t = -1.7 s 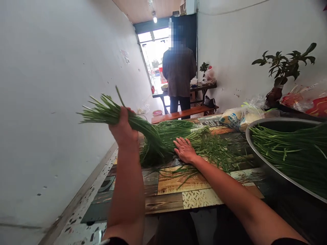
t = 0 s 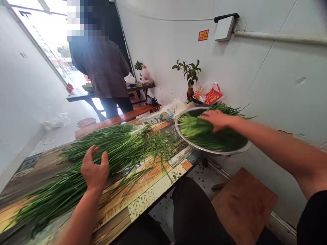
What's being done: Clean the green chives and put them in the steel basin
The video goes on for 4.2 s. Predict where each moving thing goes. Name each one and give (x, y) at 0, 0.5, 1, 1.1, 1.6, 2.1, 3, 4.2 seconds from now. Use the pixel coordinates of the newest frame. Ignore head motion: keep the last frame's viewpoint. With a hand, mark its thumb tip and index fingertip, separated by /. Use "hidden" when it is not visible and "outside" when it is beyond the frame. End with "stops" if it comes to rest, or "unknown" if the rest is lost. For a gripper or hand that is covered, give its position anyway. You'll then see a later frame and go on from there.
left hand: (108, 152)/(96, 144) (103, 156)/(91, 148) (113, 158)/(114, 156) (113, 157)/(114, 156) (120, 154)/(120, 149) (123, 155)/(125, 154) (124, 155)/(125, 153) (115, 154)/(117, 154)
right hand: (210, 127)/(202, 116) (208, 137)/(197, 127) (138, 142)/(138, 144) (133, 141)/(132, 142) (128, 147)/(129, 148) (128, 150)/(132, 150) (127, 148)/(136, 148) (128, 148)/(128, 150)

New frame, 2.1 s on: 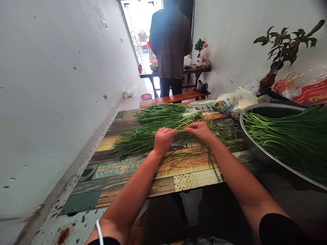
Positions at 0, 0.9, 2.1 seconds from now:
left hand: (177, 133)/(177, 132) (178, 133)/(178, 132) (171, 129)/(172, 129)

